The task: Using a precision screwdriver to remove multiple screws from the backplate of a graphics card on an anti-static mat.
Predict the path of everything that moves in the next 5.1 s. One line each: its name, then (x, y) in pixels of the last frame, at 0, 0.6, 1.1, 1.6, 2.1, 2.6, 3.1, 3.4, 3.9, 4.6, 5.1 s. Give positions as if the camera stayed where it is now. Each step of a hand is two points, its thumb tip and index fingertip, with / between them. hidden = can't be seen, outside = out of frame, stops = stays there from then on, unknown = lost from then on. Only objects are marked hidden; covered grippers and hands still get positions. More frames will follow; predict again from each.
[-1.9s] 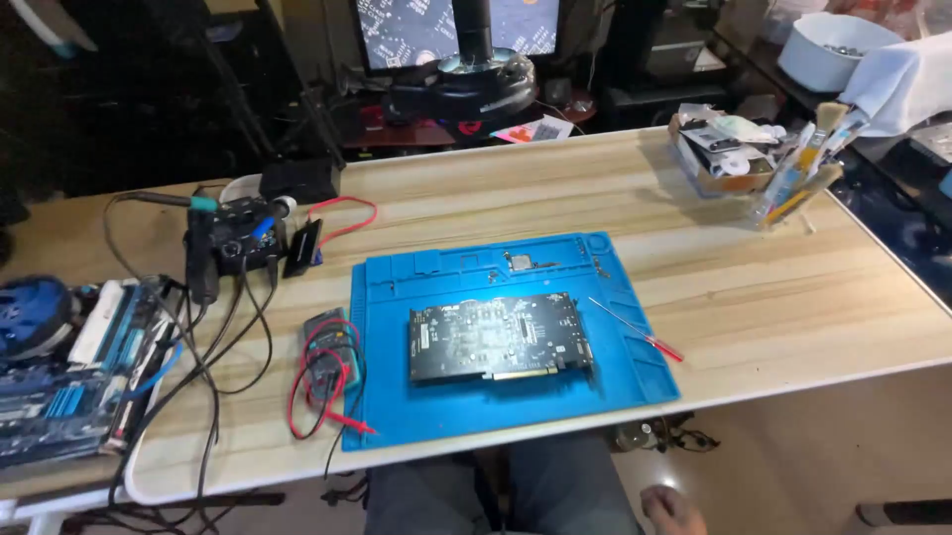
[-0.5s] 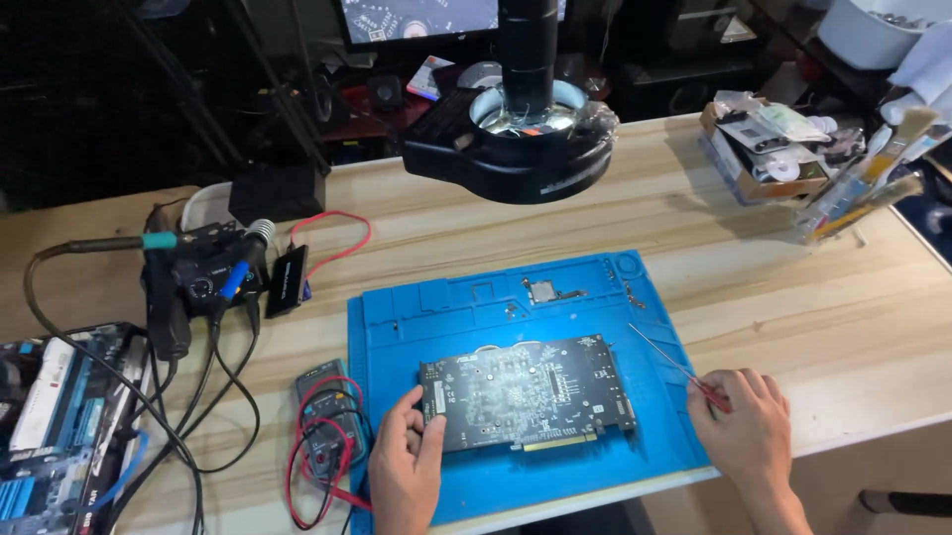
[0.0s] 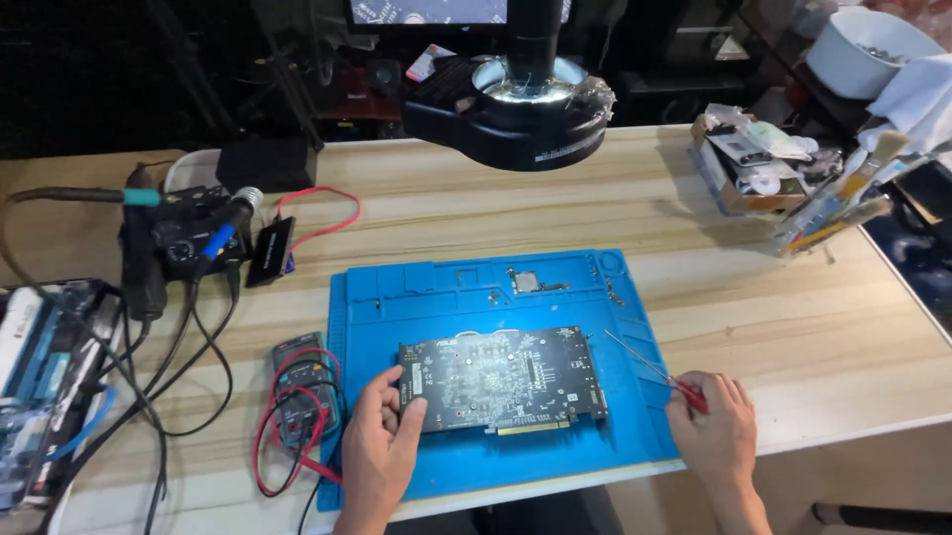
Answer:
black ASUS graphics card: (500, 382) (503, 383) (495, 379) (497, 379) (501, 386) (501, 385) (501, 387) (503, 390) (505, 392) (544, 437) (537, 440)
red-handled precision screwdriver: (672, 383) (697, 398) (620, 398) (618, 418) (631, 434) (628, 426) (634, 420) (640, 425) (646, 430) (671, 451) (692, 469)
left hand: (418, 402)/(397, 370) (447, 410)/(388, 359) (410, 398)/(395, 386) (410, 404)/(401, 417) (408, 411)/(396, 422) (409, 408)/(398, 419) (412, 408)/(402, 418) (412, 412)/(400, 422) (413, 416)/(402, 423) (414, 434)/(416, 410) (408, 440)/(413, 412)
right hand: (679, 399)/(678, 390) (703, 401)/(709, 386) (608, 395)/(595, 391) (598, 410)/(600, 385) (602, 424)/(607, 401) (602, 420)/(606, 396) (604, 415)/(607, 394) (606, 418)/(612, 396) (609, 422)/(616, 396) (642, 464)/(644, 415) (647, 463)/(656, 426)

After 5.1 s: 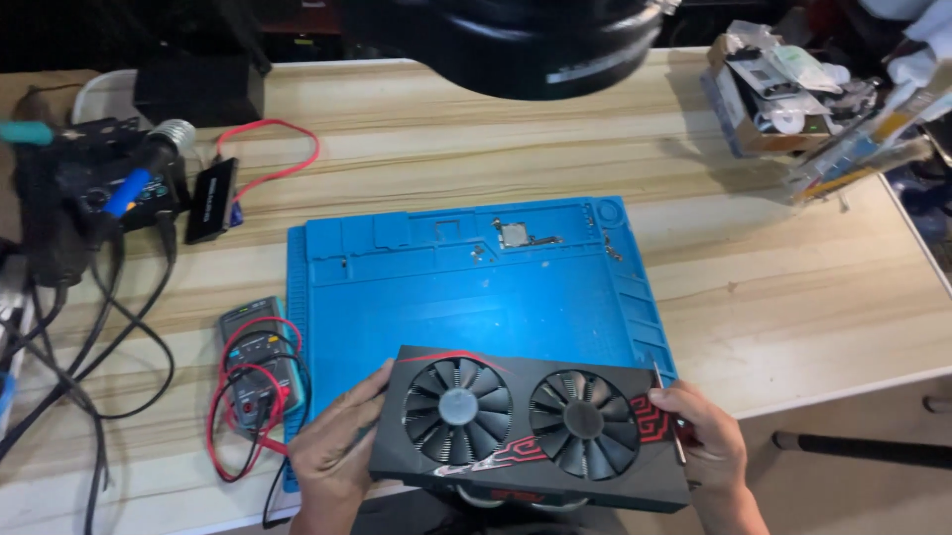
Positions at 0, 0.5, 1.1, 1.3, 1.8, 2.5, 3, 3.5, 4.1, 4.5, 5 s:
black ASUS graphics card: (527, 428) (509, 404) (478, 358) (480, 356) (487, 352) (490, 346) (491, 346) (488, 350) stops
red-handled precision screwdriver: (683, 432) (680, 408) (618, 352) (616, 359) (664, 402) (679, 427) (613, 450) (590, 470) (602, 477) (607, 397) (406, 305)
teal multimeter with red and black leads: (260, 366) (260, 366) (260, 366) (260, 366) (260, 366) (260, 366) (260, 366) (260, 366) (246, 361) (233, 372) (233, 372)
left hand: (380, 423)/(384, 392) (391, 410)/(379, 379) (378, 382)/(366, 372) (380, 379)/(370, 367) (385, 378)/(379, 356) (420, 391)/(369, 341) (394, 383)/(371, 344) (384, 391)/(365, 347) (293, 386)/(222, 344) (367, 350)/(375, 319) (404, 302)/(405, 289)
right hand: (642, 436)/(653, 397) (627, 417)/(629, 367) (582, 359)/(626, 375) (586, 360)/(593, 341) (665, 352)/(634, 359) (693, 426)/(690, 396) (623, 468)/(624, 427) (589, 476)/(585, 440) (608, 475)/(594, 460) (601, 402)/(600, 364) (397, 282)/(386, 272)

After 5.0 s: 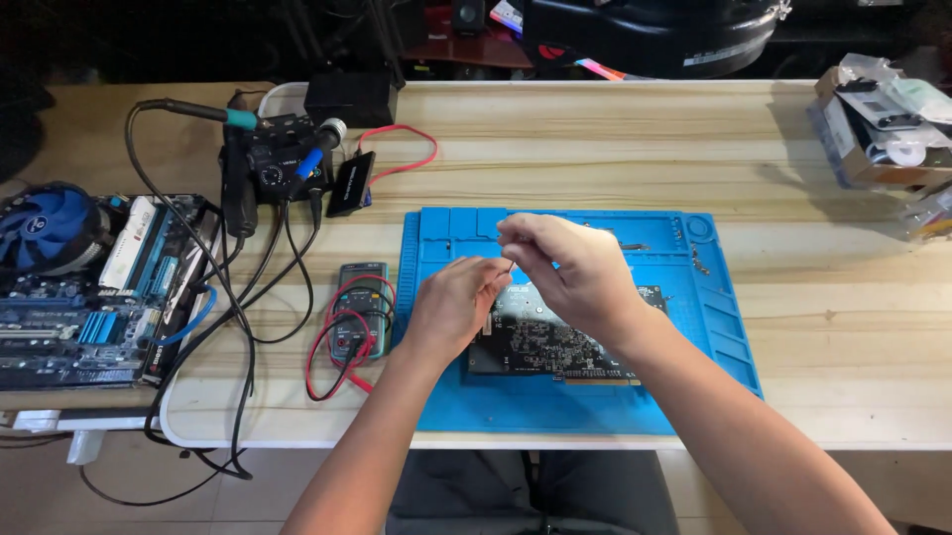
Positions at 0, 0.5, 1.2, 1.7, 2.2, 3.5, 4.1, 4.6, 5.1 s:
red-handled precision screwdriver: (516, 259) (517, 254) (517, 238) (515, 245) (558, 268) (561, 262) (561, 274) stops
left hand: (503, 272)/(504, 263) (511, 275)/(499, 282) (513, 274)/(510, 266) (515, 276)/(511, 275) (549, 297)/(530, 313) (540, 293)/(542, 311) (547, 303)/(535, 313) stops
right hand: (511, 239)/(504, 229) (509, 234)/(505, 223) (506, 224)/(509, 213) (499, 235)/(502, 215) (546, 271)/(541, 239) (554, 222)/(555, 246) (544, 255)/(541, 243) (549, 255)/(541, 240) (552, 254)/(542, 241)

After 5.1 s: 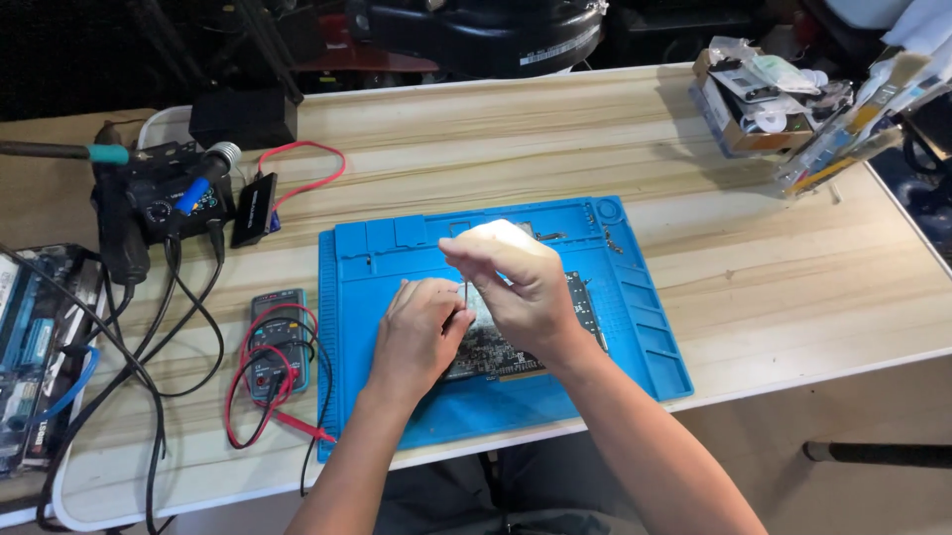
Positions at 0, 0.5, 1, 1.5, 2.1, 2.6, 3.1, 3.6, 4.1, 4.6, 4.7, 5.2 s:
red-handled precision screwdriver: (467, 275) (465, 274) (462, 272) (459, 282) (560, 296) (603, 369) (646, 332) (680, 301) (657, 270) (647, 280) (653, 285) (687, 259)
small metal screw: hidden hidden hidden hidden hidden hidden (511, 362) hidden hidden hidden hidden (633, 283)
left hand: (470, 309)/(462, 310) (453, 317)/(458, 311) (465, 314)/(462, 309) (465, 310)/(461, 314) (470, 308)/(454, 315) (482, 323)/(476, 336) (503, 363)/(516, 375) (398, 338)/(403, 330) (404, 341)/(405, 330) stops
right hand: (453, 258)/(438, 247) (450, 258)/(439, 250) (452, 260)/(435, 246) (454, 266)/(428, 251) (581, 274)/(583, 259) (574, 359)/(563, 339) (515, 377)/(515, 366) (657, 292)/(651, 283) (636, 263)/(630, 263) (633, 282)/(626, 279) (640, 288)/(631, 287) (665, 265)/(652, 233)

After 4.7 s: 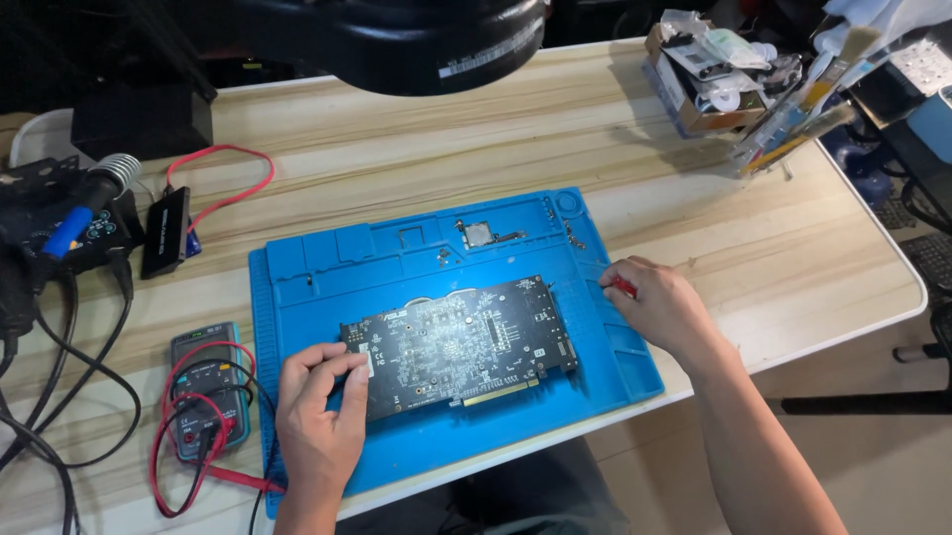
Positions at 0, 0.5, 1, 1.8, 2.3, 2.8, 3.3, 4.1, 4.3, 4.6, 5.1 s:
red-handled precision screwdriver: (623, 285) (662, 272) (538, 324) hidden hidden hidden (472, 296) (478, 290) (483, 284) (489, 282) (493, 289)
left hand: (361, 372)/(362, 358) (365, 372)/(361, 352) (378, 377)/(368, 353) (378, 377)/(368, 355) (380, 376)/(370, 354) (382, 375)/(372, 354) (402, 373)/(392, 354) (472, 327)/(464, 323) stops
right hand: (610, 289)/(600, 287) (640, 279)/(624, 245) (584, 272)/(560, 297) (513, 259)/(496, 291) (485, 281)/(463, 307) (470, 274)/(464, 276) (467, 280)/(457, 276) (462, 284)/(453, 269) (460, 284)/(458, 263) (465, 278)/(461, 255) (488, 267)/(471, 252)

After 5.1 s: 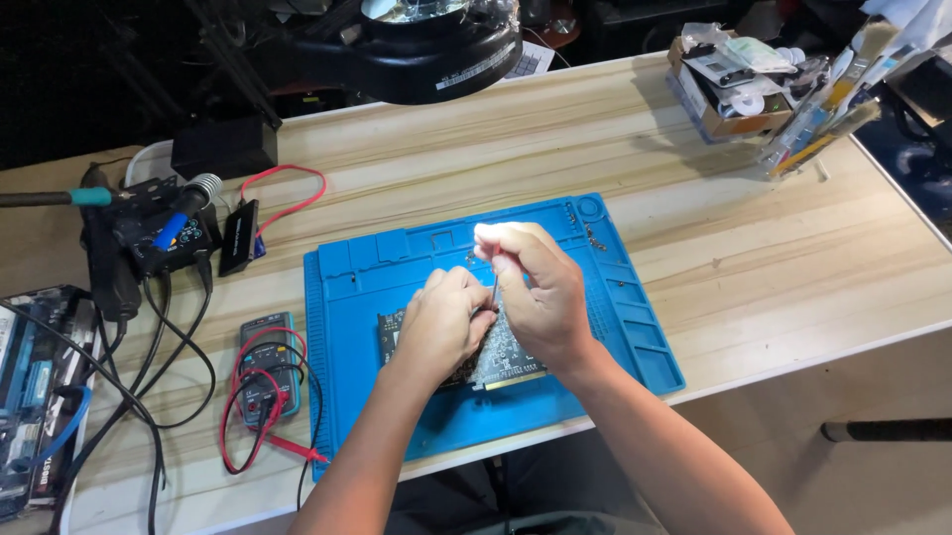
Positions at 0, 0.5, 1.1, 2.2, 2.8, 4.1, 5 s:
red-handled precision screwdriver: (497, 270) (528, 278) (563, 313) (510, 330) hidden hidden hidden
small metal screw: hidden hidden hidden hidden hidden (625, 264) (637, 306)
left hand: (488, 317)/(485, 316) (492, 312)/(479, 317) (494, 315)/(485, 313) (495, 310)/(482, 312) (491, 317)/(481, 316) (615, 267)/(616, 266) (502, 363)/(498, 363)
right hand: (493, 252)/(476, 237) (535, 251)/(510, 246) (568, 301)/(542, 288) (522, 317)/(512, 316) (514, 329)/(504, 350) (511, 348)/(497, 332) (506, 325)/(492, 327)

